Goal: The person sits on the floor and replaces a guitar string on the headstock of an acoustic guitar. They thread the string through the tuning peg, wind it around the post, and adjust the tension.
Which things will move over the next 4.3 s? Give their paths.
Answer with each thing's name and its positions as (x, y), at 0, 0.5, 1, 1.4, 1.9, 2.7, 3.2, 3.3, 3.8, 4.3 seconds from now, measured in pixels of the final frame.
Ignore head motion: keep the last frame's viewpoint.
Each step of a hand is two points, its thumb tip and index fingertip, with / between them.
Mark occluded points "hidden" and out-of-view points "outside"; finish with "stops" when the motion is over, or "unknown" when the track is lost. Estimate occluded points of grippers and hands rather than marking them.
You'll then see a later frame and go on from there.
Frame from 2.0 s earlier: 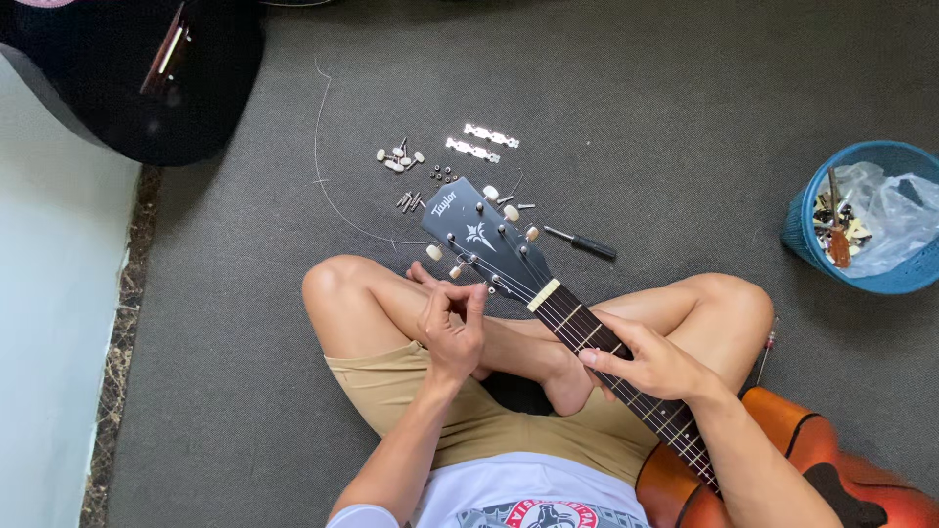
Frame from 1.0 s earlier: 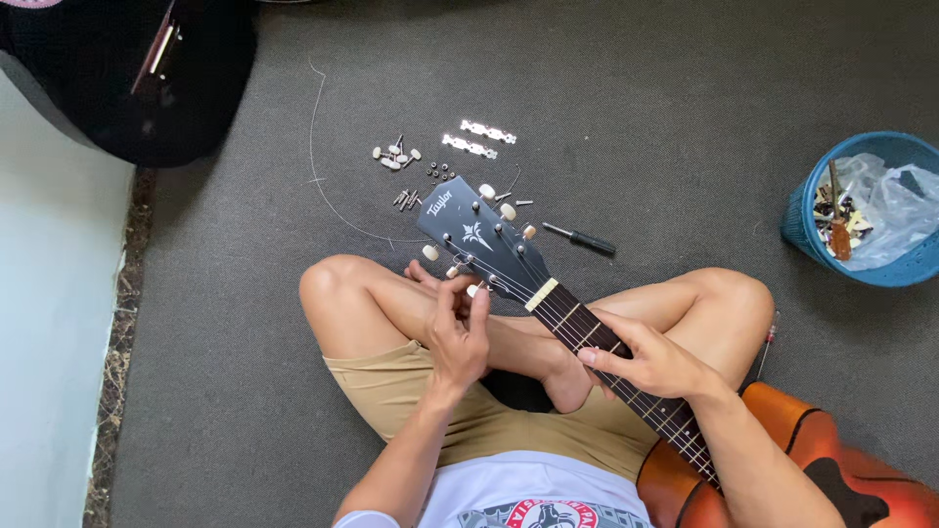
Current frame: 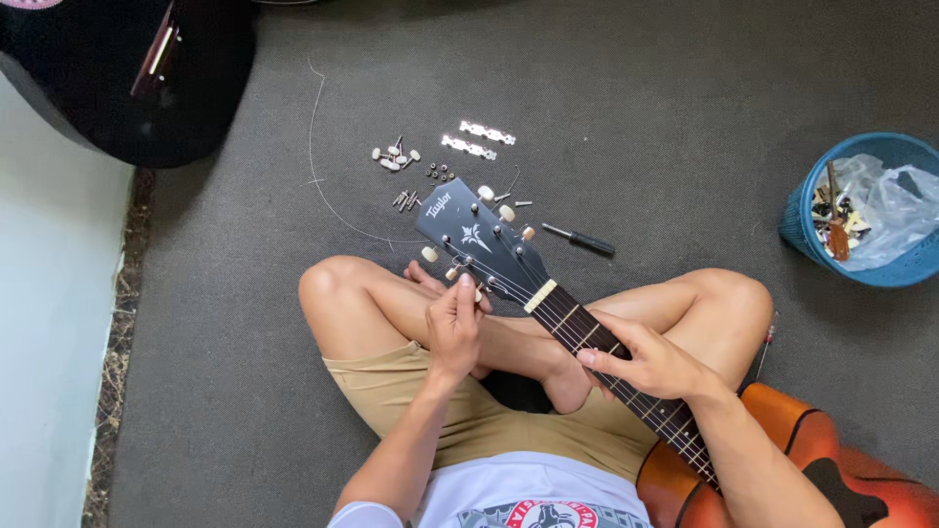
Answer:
left hand: (467, 278)/(488, 311) (466, 279)/(484, 308) (479, 292)/(476, 297) (467, 279)/(487, 313) (465, 278)/(492, 312) (470, 281)/(479, 305) (468, 276)/(485, 303) (469, 281)/(482, 301) (488, 294)/(470, 282) (473, 283)/(478, 298)

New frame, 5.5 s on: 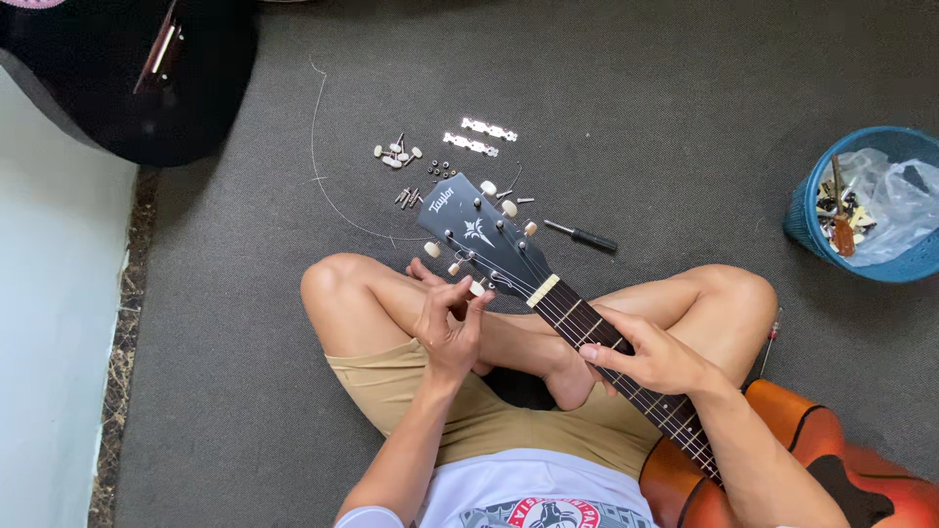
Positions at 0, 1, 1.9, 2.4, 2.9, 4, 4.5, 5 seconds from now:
left hand: (487, 289)/(469, 277) (470, 275)/(482, 298) (474, 278)/(479, 296) (468, 275)/(482, 301) (488, 290)/(468, 273) (473, 273)/(486, 302) (487, 289)/(472, 274) (479, 277)/(481, 287)

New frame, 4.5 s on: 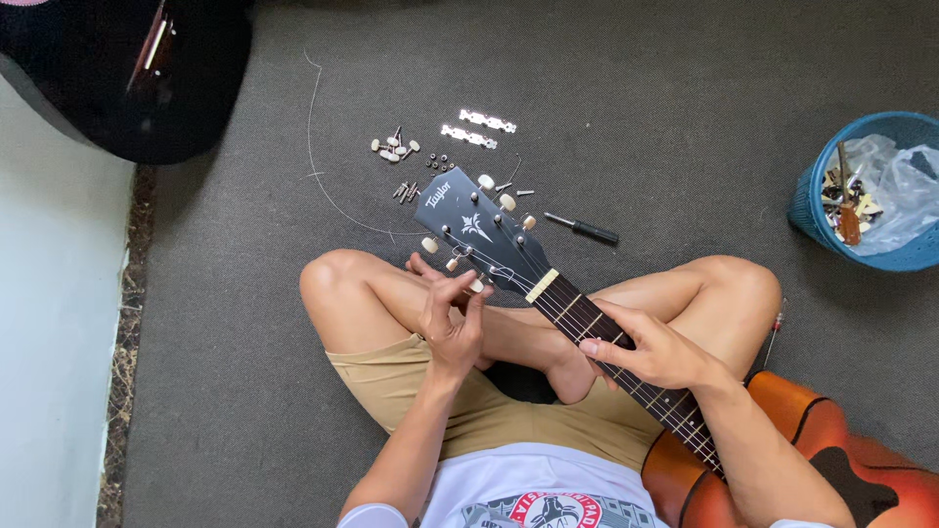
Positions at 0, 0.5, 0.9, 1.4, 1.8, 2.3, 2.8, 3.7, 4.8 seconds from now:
left hand: (486, 284)/(470, 270) (478, 272)/(479, 283) (467, 271)/(484, 307) (454, 275)/(480, 306) (484, 285)/(463, 271) (479, 271)/(480, 285) (465, 271)/(482, 299) (485, 279)/(468, 267) (465, 272)/(481, 294)

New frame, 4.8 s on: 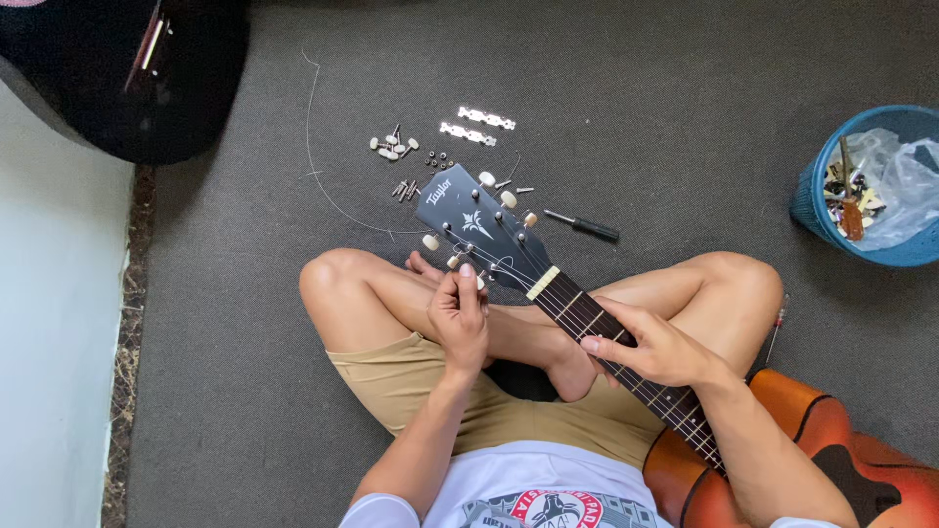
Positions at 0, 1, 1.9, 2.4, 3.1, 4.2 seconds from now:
left hand: (465, 270)/(481, 291) (468, 272)/(478, 292) (485, 283)/(466, 269) (487, 270)/(479, 268) (467, 267)/(482, 297) (502, 275)/(496, 264)

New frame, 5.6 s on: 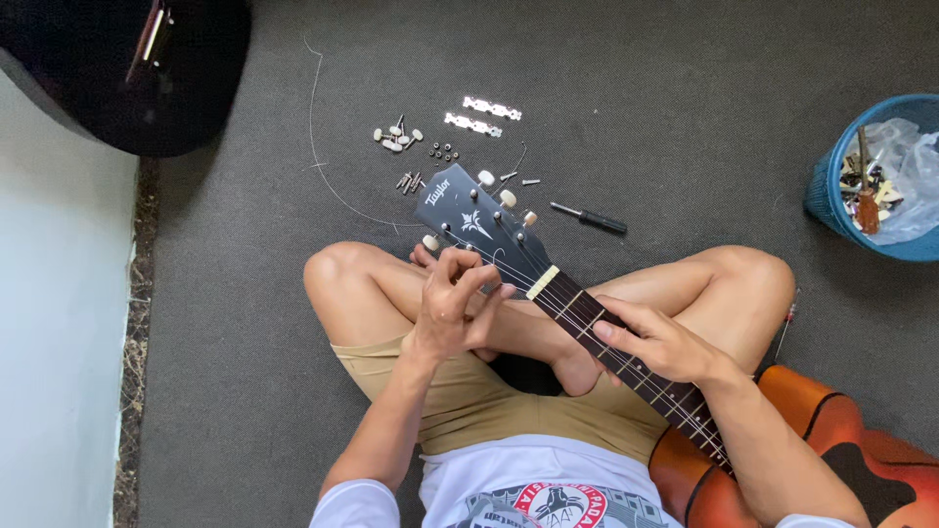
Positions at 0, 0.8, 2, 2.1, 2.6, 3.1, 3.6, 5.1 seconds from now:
orange sunburst acoustic guitar: (671, 400) (673, 401) (681, 410) (680, 409) (680, 413) stops
left hand: (503, 281)/(496, 280) (495, 270)/(480, 268) (498, 273)/(494, 282) (499, 273)/(495, 282) (499, 274)/(494, 285) (500, 280)/(494, 290) (498, 283)/(492, 291) (504, 269)/(495, 282)
right hand: (598, 329)/(571, 333) (599, 333)/(591, 348) (516, 261)/(515, 257) (514, 253)/(514, 251) (510, 254)/(509, 249) (508, 264)/(510, 258) (517, 258)/(516, 260) (508, 251)/(509, 249)

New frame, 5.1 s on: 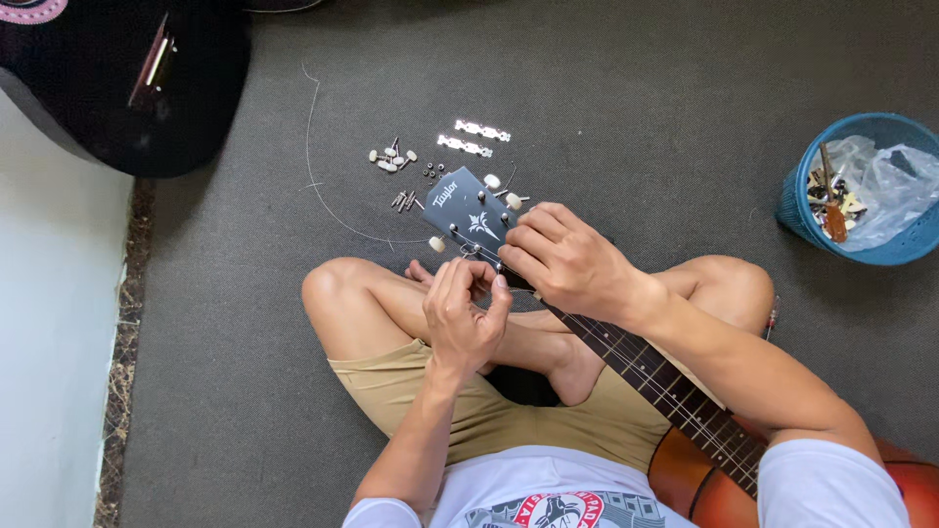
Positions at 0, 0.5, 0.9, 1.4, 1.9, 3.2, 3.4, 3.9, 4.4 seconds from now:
thin metal guitar string: (521, 290) (517, 293) (515, 295) (516, 300) (521, 294) (541, 400) hidden hidden hidden
left hand: (502, 271)/(493, 285) (497, 281)/(486, 292) (492, 285)/(482, 295) (496, 291)/(492, 306) (503, 286)/(486, 282) (486, 307)/(484, 303) (472, 295)/(481, 287) (440, 268)/(467, 291) (448, 260)/(454, 273)
right hand: (506, 252)/(507, 251) (507, 251)/(503, 256) (510, 251)/(505, 255) (527, 298)/(528, 294) (546, 278)/(527, 282) (605, 310)/(589, 294) (599, 333)/(582, 293) (603, 357)/(587, 329) (596, 349)/(585, 330)

